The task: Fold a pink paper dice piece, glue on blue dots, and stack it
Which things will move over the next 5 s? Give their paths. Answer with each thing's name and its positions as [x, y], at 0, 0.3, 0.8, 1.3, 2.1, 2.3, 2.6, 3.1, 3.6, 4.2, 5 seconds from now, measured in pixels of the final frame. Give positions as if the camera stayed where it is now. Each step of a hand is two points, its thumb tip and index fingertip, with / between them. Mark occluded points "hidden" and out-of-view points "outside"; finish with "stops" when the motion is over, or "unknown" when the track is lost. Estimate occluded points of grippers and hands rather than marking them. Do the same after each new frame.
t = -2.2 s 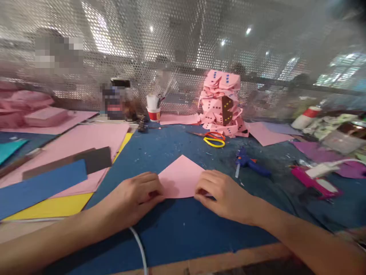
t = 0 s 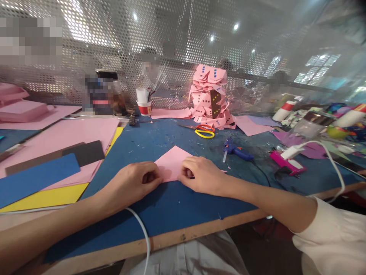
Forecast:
right hand: [182, 176]/[187, 177] [175, 176]/[180, 178] [174, 177]/[178, 178] [173, 177]/[179, 178] [175, 178]/[178, 179] [175, 178]/[179, 178] [175, 178]/[178, 178] [174, 179]/[179, 177] [176, 179]/[179, 179] [181, 179]/[184, 178] [188, 178]/[192, 178]

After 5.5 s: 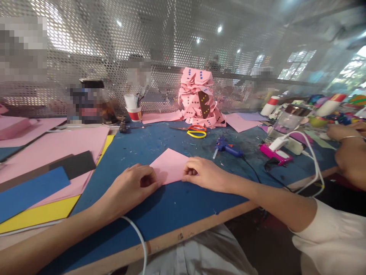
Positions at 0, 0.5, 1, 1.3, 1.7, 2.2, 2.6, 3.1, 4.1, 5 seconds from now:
right hand: [184, 179]/[186, 178] [184, 178]/[189, 177] [189, 178]/[191, 176] [190, 176]/[193, 175] [195, 173]/[200, 173] [197, 173]/[201, 173] [201, 172]/[204, 172] [202, 171]/[205, 172] [204, 169]/[210, 171] [210, 167]/[214, 170]

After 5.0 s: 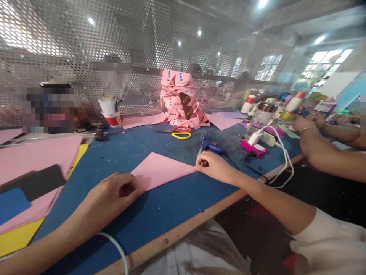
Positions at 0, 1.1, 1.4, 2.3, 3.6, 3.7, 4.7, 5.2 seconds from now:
right hand: [195, 167]/[199, 169] [194, 162]/[193, 162] [168, 182]/[170, 181] [154, 186]/[157, 184] [155, 185]/[157, 184] [157, 184]/[158, 183] [170, 179]/[170, 179] [172, 179]/[171, 179]

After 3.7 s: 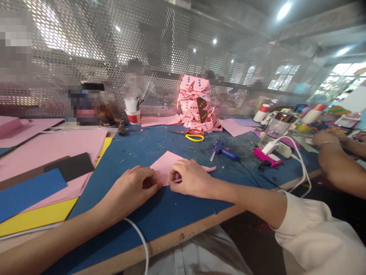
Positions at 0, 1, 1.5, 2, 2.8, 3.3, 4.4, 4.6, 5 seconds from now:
pink triangular paper piece: [166, 169] [169, 169] [169, 169] [169, 169] [169, 169] [169, 169] [170, 169] [171, 168] [177, 166]
left hand: [160, 183]/[151, 188] [161, 183]/[150, 188] [160, 182]/[151, 188] [159, 183]/[151, 188] [160, 183]/[151, 189] [161, 182]/[151, 187] [161, 184]/[156, 186] [163, 181]/[161, 185] [171, 178]/[170, 182]
right hand: [173, 181]/[174, 180] [184, 178]/[185, 177] [186, 178]/[186, 178] [192, 177]/[191, 177] [200, 174]/[200, 174] [208, 172]/[207, 173] [183, 179]/[182, 177] stops

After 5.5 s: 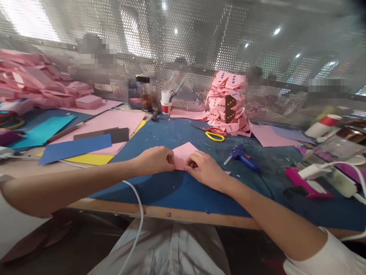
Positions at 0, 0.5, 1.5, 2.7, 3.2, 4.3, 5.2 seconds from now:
left hand: [172, 166]/[170, 168] [168, 165]/[169, 167] [164, 166]/[167, 167] [162, 164]/[161, 166] [159, 164]/[158, 166] [153, 164]/[153, 165] [154, 163]/[152, 165]

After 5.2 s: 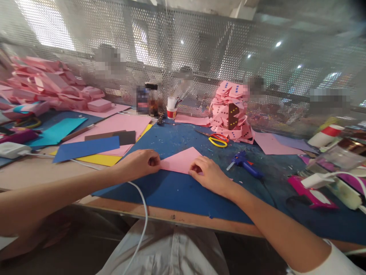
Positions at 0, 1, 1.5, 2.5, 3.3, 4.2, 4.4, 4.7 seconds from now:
left hand: [159, 166]/[157, 168] [156, 165]/[154, 166] [154, 165]/[154, 165] [151, 164]/[153, 165] [151, 162]/[157, 163] [162, 167]/[168, 169] [159, 167]/[167, 169] [156, 167]/[168, 168]

